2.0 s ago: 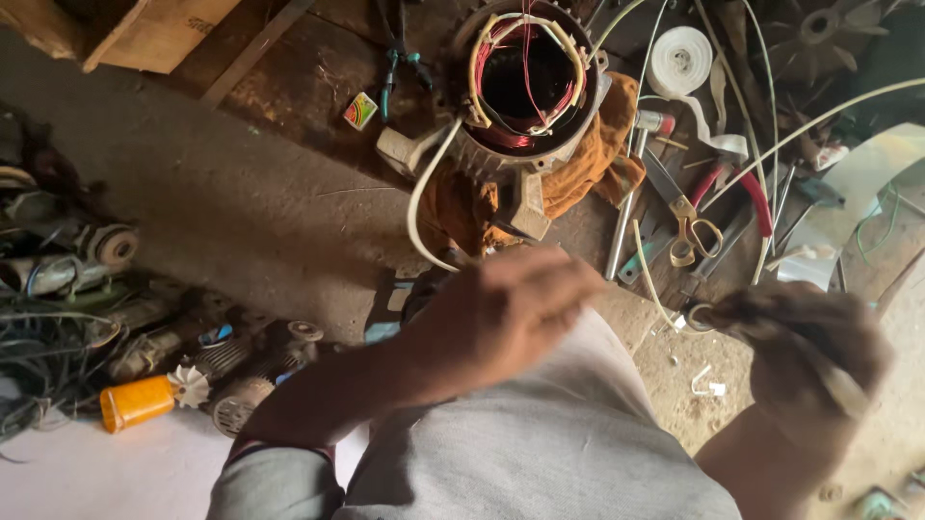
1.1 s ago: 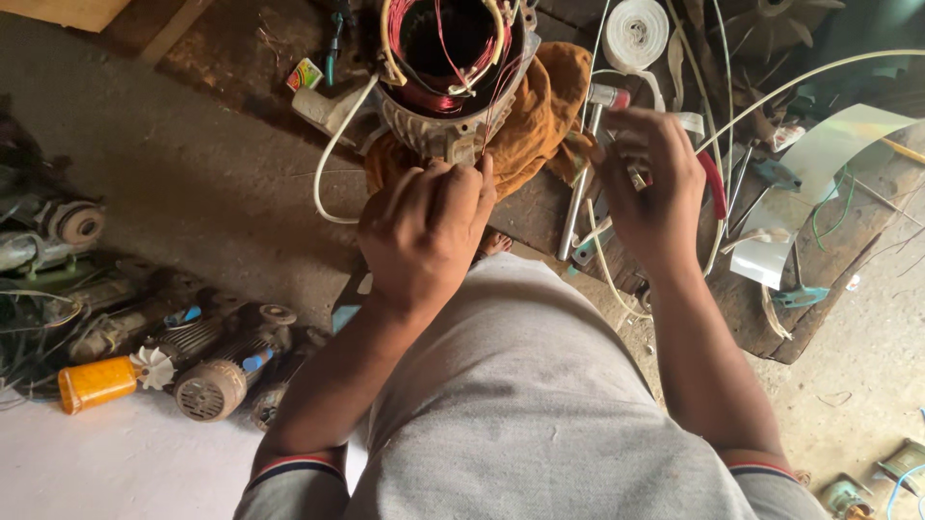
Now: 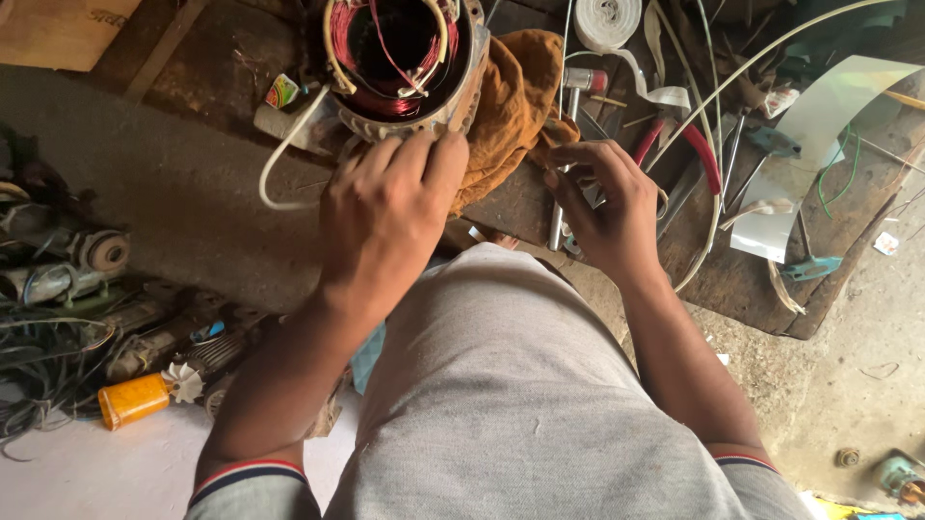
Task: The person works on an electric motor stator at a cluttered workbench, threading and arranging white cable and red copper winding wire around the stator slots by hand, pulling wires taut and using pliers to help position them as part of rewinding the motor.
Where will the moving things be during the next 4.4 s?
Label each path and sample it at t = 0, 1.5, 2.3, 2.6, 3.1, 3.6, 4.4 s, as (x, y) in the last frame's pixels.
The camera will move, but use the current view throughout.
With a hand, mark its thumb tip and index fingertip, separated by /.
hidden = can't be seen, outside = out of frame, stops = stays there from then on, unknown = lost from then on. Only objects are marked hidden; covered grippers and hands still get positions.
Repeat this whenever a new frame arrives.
motor stator with red copper windings: (405, 61) (395, 64) (394, 51) (397, 46) (400, 42) (407, 47) (400, 51)
white-sleeved lead wire: (275, 159) (286, 149) (436, 81) (453, 73) (501, 62) (501, 76) (474, 71)
left hand: (438, 145)/(436, 146) (444, 67)/(437, 78) (426, 103)/(423, 109) (445, 74)/(439, 87) (436, 63)/(445, 47) (388, 69)/(436, 50) (358, 89)/(430, 72)
right hand: (551, 175)/(556, 154) (494, 65)/(493, 31) (586, 33)/(578, 43) (633, 27)/(607, 44) (706, 59)/(680, 64) (694, 152)/(678, 164) (592, 184)/(585, 191)

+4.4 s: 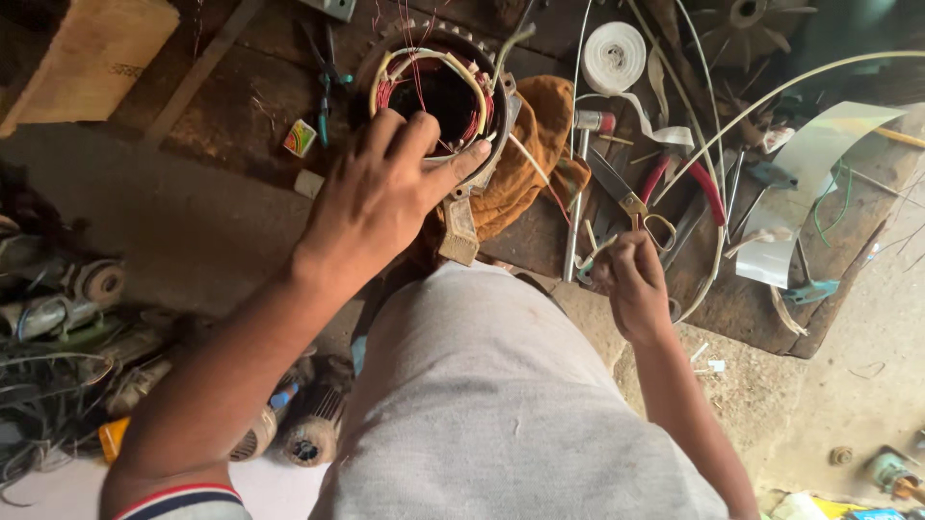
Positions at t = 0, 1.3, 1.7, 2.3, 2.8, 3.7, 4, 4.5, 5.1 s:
motor stator with red copper windings: (437, 116) (409, 123) stops
brass-handled scissors: (632, 205) (632, 205) (632, 205) (632, 205) (650, 239) (681, 299) (680, 285) hidden hidden
long white insulation sleeve: (798, 81) (854, 171) (766, 166) (762, 196) (767, 238) (778, 159) (791, 178) (793, 112) (793, 112)
left hand: (410, 165)/(480, 150) (412, 148)/(414, 125) (468, 99)/(478, 56) (480, 108)/(491, 95) (587, 226)/(594, 211) (712, 201)/(703, 193) (721, 224)/(710, 217) (733, 370)/(728, 374) (790, 330)/(805, 319)
right hand: (622, 238)/(615, 245) (697, 159)/(691, 132) (551, 148)/(533, 132) (605, 170)/(609, 164) (596, 227)/(617, 213) (653, 312)/(640, 283) (658, 315)/(647, 323) (671, 311)/(712, 266) (755, 437)/(721, 411)

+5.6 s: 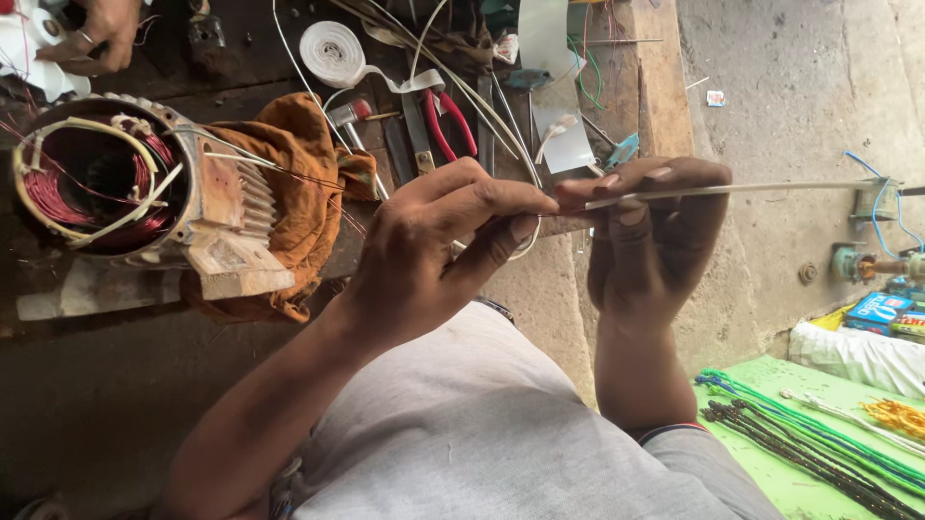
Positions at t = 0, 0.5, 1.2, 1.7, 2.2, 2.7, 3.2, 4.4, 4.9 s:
short white insulation sleeve: (723, 189) (736, 185) (670, 209) (502, 121) (380, 59) (332, 104) (171, 131) (114, 55) (114, 55)
left hand: (541, 225)/(548, 205) (536, 229)/(545, 204) (502, 227)/(487, 173) (372, 154)/(353, 109) (203, 77)/(205, 47) (188, 86)/(184, 47) (294, 225)/(272, 208) (43, 247)/(72, 243) (100, 175)/(111, 175)
right hand: (631, 200)/(656, 184) (649, 198)/(667, 177) (547, 222)/(570, 204) (397, 157)/(394, 137) (280, 96)/(271, 76) (222, 81)/(243, 108) (224, 188)/(242, 163) (231, 129)/(218, 122) (202, 134)/(159, 111)

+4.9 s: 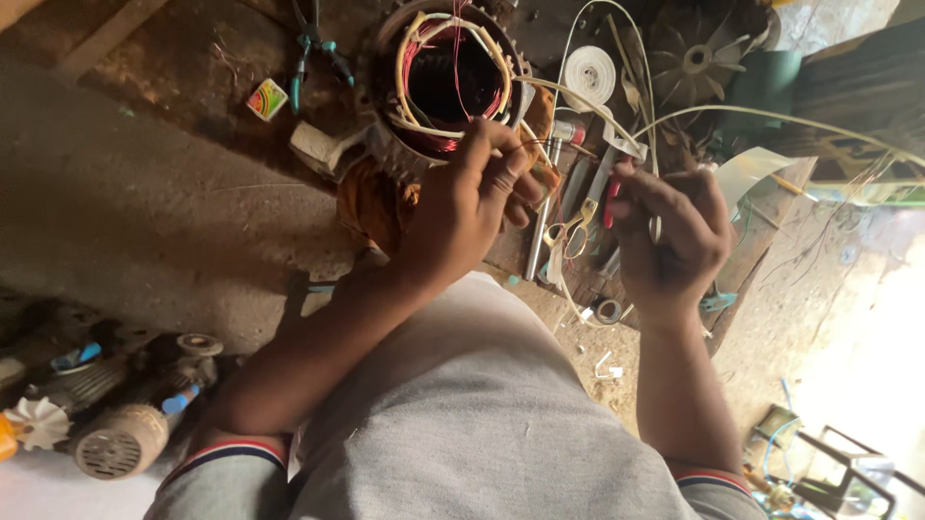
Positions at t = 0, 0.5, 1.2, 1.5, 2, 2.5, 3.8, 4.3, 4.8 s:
motor stator with red copper windings: (451, 84) (451, 84) (451, 84) (451, 84) (451, 84) (451, 84) (433, 75) (420, 81) (415, 91)
short white insulation sleeve: (581, 101) (581, 101) (581, 101) (581, 101) (511, 36) (503, 83) (525, 73) (513, 94) (515, 104)
left hand: (521, 158)/(521, 160) (518, 164)/(518, 169) (570, 195)/(536, 145) (571, 197)/(536, 147) (520, 134)/(543, 133) (511, 115)/(542, 115) (547, 49)/(522, 35) (511, 28)/(496, 27) unknown
right hand: (623, 192)/(629, 168) (634, 181)/(624, 158) (636, 108)/(631, 81) (608, 123)/(594, 100) (568, 74)/(535, 70) (534, 84)/(505, 74) (587, 128)/(561, 138) (643, 155)/(612, 161) (661, 163)/(627, 169)

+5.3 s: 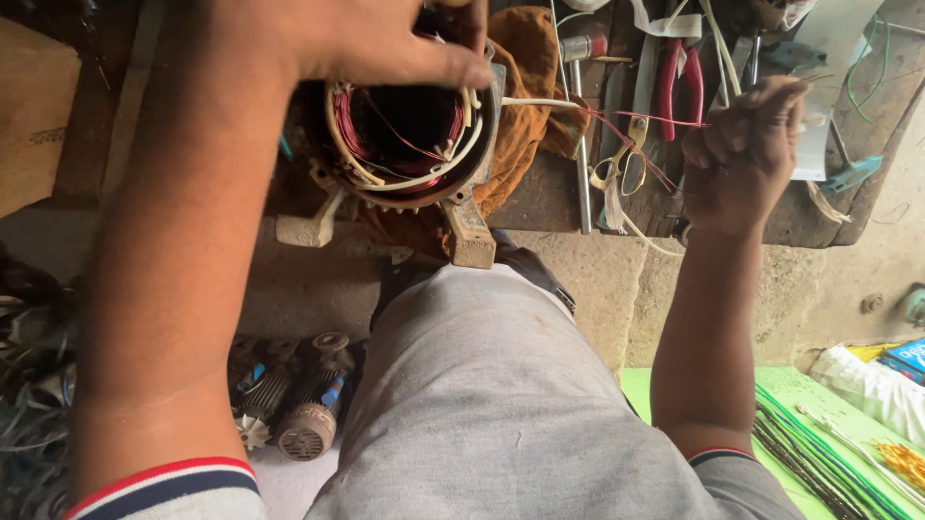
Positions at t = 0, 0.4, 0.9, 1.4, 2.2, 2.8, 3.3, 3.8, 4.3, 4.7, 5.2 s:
motor stator with red copper windings: (408, 123) (408, 123) (407, 130) (412, 133) (407, 130) (403, 137) (404, 138) (372, 126) stops
short white insulation sleeve: (535, 101) (537, 103) (533, 111) (532, 122) (523, 125) (522, 126) (519, 121) (513, 127) stops
white-sleeved lead wire: (542, 103) (542, 103) (542, 103) (541, 133) (526, 136) (529, 139) (526, 124) (518, 129) stops
left hand: (477, 77)/(460, 39) (490, 54)/(481, 37) (486, 78)/(472, 53) (488, 92)/(469, 58) (473, 86)/(471, 76) (472, 89)/(472, 77) (504, 93)/(480, 71) (708, 367)/(715, 322) (720, 371)/(715, 344) (742, 399)/(734, 364) (753, 408)/(747, 369)
right hand: (831, 58)/(764, 87) (868, 69)/(799, 94) (822, 65)/(767, 75) (767, 95)/(721, 112) (780, 193)/(731, 205) (820, 187)/(770, 201) (808, 193)/(778, 181) (740, 327)/(719, 287) (723, 348)/(694, 304) (735, 367)/(715, 322) (756, 372)/(722, 329)

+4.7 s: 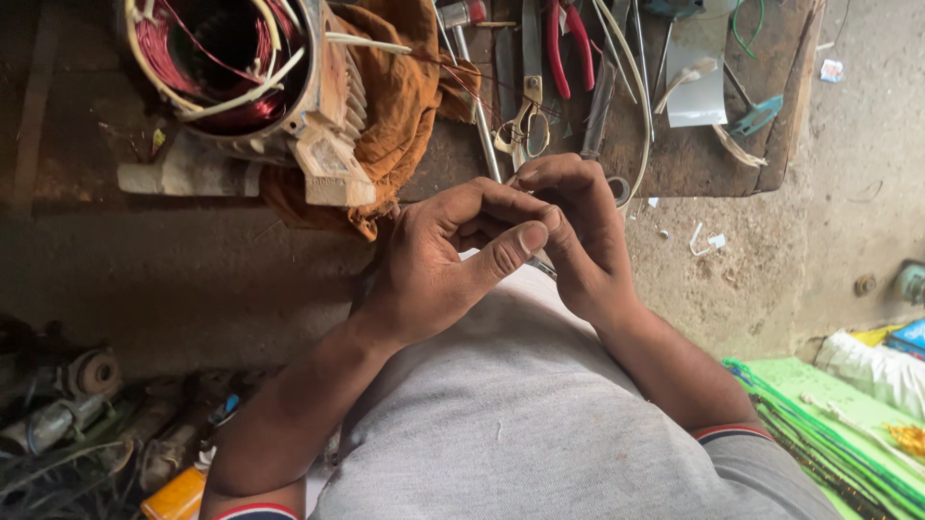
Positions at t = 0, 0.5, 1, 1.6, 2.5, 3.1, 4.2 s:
left hand: (536, 239)/(543, 216) (565, 260)/(564, 225) (538, 235)/(532, 196) (461, 177)/(438, 158) (434, 145)/(433, 140) (386, 155)/(394, 113) (393, 171)/(381, 152)
right hand: (545, 219)/(535, 185) (575, 228)/(551, 198) (547, 201)/(519, 179) (447, 157)/(422, 132) (431, 108)/(407, 92) (415, 136)/(417, 128) (409, 142)/(404, 140)

